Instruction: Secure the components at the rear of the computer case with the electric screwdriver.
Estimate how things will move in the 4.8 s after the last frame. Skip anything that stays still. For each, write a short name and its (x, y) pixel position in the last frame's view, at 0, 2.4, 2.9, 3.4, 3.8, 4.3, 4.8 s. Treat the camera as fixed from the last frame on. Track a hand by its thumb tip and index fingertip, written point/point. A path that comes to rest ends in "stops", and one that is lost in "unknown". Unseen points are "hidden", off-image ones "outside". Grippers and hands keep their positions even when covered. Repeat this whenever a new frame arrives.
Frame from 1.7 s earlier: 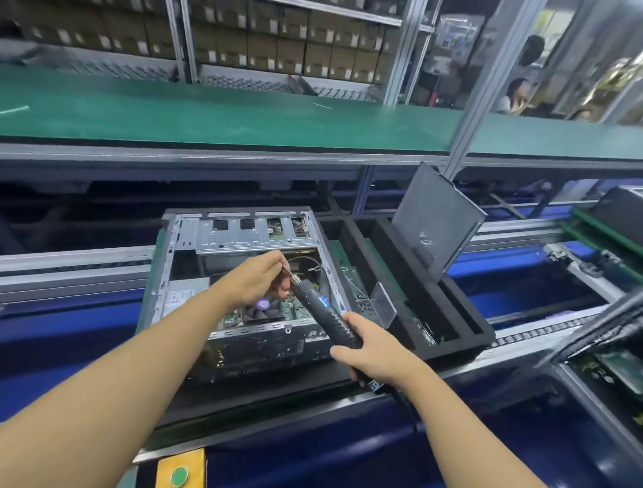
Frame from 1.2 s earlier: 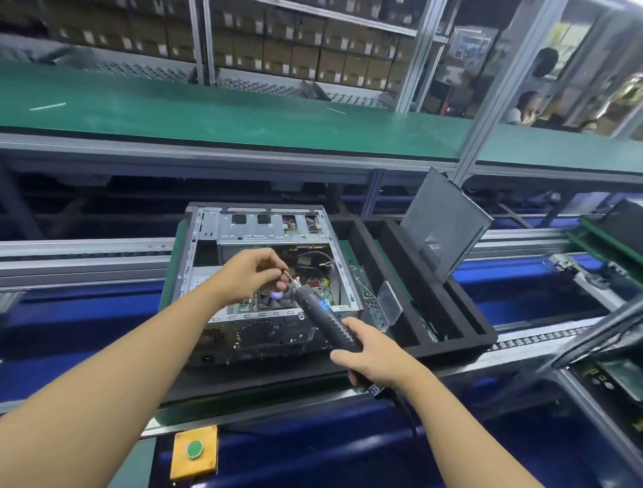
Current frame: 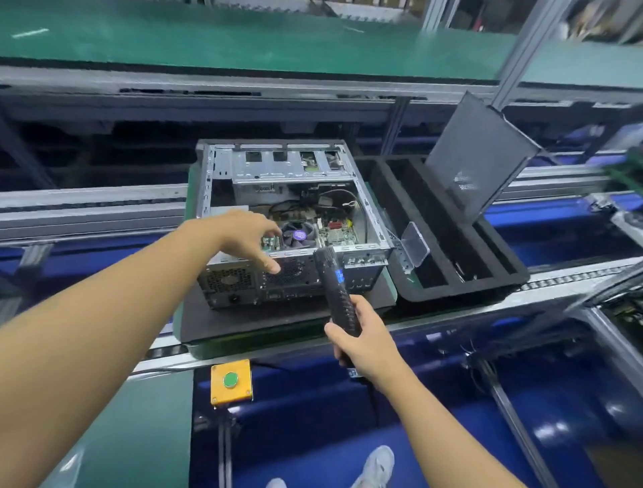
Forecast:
black electric screwdriver: (339, 300) (318, 375) (321, 368) (320, 363) (324, 357) stops
small screw: hidden (298, 294) (302, 289) (301, 285) (307, 280) stops
right hand: (327, 327)/(333, 313) (304, 402)/(309, 383) (308, 395)/(312, 377) (308, 390)/(312, 374) (311, 384)/(315, 369) stops

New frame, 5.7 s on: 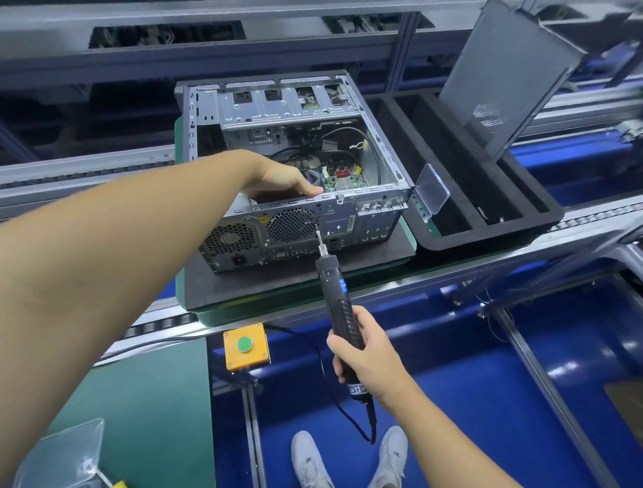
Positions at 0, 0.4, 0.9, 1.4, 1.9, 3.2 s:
black electric screwdriver: (341, 312) (344, 310) (349, 327) (327, 328) (332, 326) (326, 127)
small screw: (316, 226) (321, 222) (322, 243) (298, 242) (304, 237) (279, 51)
left hand: (327, 194)/(309, 194) (265, 217)/(278, 207) (268, 222)/(267, 200) (264, 219)/(268, 203) (265, 216)/(265, 207) (275, 200)/(266, 206)
right hand: (329, 341)/(332, 327) (329, 338)/(336, 330) (333, 350)/(338, 338) (312, 355)/(318, 345) (319, 354)/(322, 341) (317, 143)/(323, 136)

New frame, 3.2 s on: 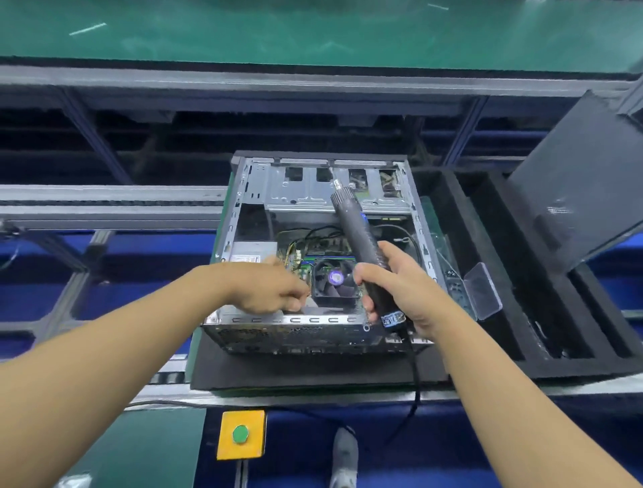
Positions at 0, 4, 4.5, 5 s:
black electric screwdriver: (366, 252) (345, 229) (347, 228) (361, 225)
small screw: (331, 169) (309, 170) (311, 168) (323, 147)
right hand: (352, 269)/(362, 258) (346, 236)/(337, 242) (346, 235)/(338, 239) (356, 232)/(342, 235)

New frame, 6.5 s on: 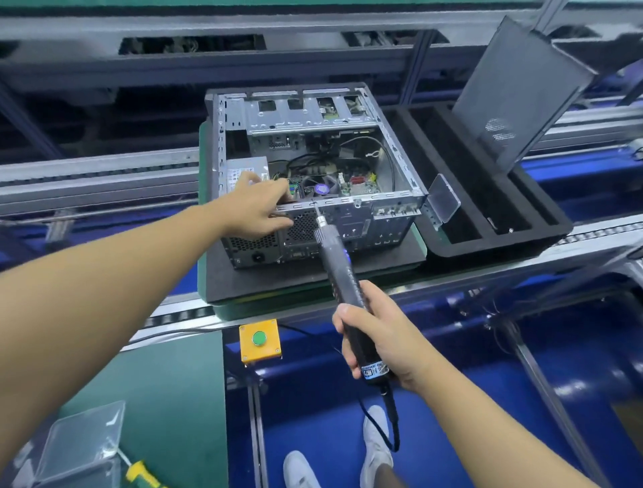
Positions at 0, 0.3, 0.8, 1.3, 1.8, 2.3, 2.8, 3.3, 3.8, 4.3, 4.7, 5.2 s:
black electric screwdriver: (348, 290) (324, 301) (316, 298) (312, 296) (303, 294) (319, 296) (409, 260) (482, 215) (511, 204) (489, 197) stops
small screw: (315, 205) (291, 219) (286, 218) (283, 217) hidden hidden hidden hidden hidden hidden hidden hidden
left hand: (294, 219)/(284, 204) (284, 217)/(282, 204) (284, 219)/(282, 202) (283, 220)/(282, 202) (281, 220)/(282, 201) (294, 217)/(287, 202) (302, 229)/(285, 210) (415, 169)/(406, 173) (446, 193)/(446, 193) (412, 203)/(410, 206) (407, 201)/(416, 203) (411, 205)/(415, 206)
right hand: (337, 309)/(346, 311) (312, 319)/(322, 320) (303, 317)/(313, 316) (297, 311)/(308, 313) (283, 302)/(293, 310) (293, 322)/(311, 310) (381, 280)/(396, 275) (465, 229)/(467, 227) (495, 212)/(496, 214) (474, 205)/(479, 203) (480, 203)/(484, 203) (480, 203)/(485, 203)

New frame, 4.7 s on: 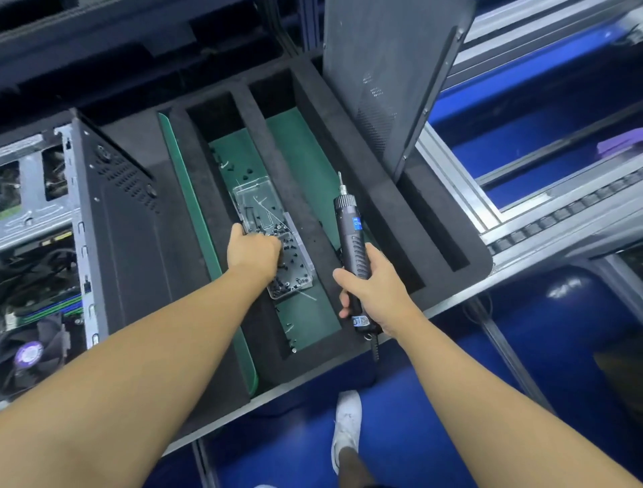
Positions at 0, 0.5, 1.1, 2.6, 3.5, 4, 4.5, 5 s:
black electric screwdriver: (355, 254) (356, 255) (332, 268) outside outside outside outside outside
small screw: hidden hidden (267, 195) outside outside outside outside outside
left hand: (253, 259)/(264, 262) (265, 258)/(268, 264) (262, 204)/(269, 198) outside outside outside outside outside
right hand: (334, 271)/(346, 264) (335, 271)/(346, 265) (311, 297)/(325, 269) outside outside outside outside outside

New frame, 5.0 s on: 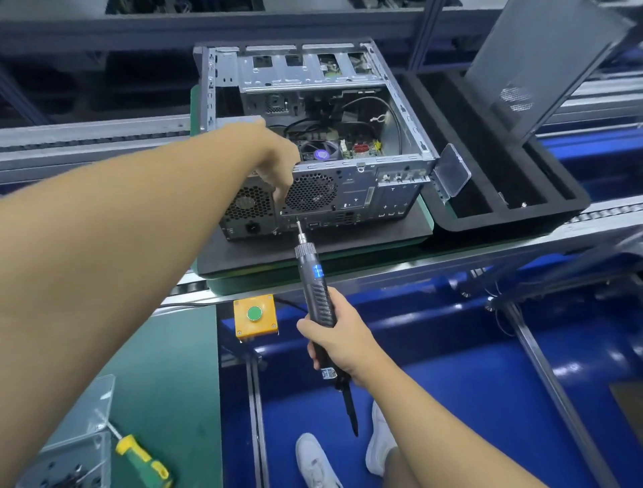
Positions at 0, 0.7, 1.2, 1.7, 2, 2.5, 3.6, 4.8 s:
black electric screwdriver: (320, 302) (317, 299) (315, 297) (317, 297) (310, 300) (306, 297) (309, 296) (307, 292)
small screw: (298, 222) (297, 222) (295, 219) (295, 222) (286, 225) (283, 222) (286, 220) (285, 216)
left hand: (281, 205)/(273, 178) (337, 152)/(301, 156) (343, 164)/(284, 146) (330, 148)/(293, 157) (319, 150)/(293, 172) (324, 154)/(305, 166) (299, 149)/(285, 163) (295, 151)/(286, 165)
right hand: (299, 324)/(305, 303) (295, 321)/(301, 298) (294, 318)/(300, 298) (297, 317)/(302, 296) (289, 322)/(294, 297) (287, 317)/(291, 293) (289, 318)/(294, 295) (285, 311)/(292, 289)

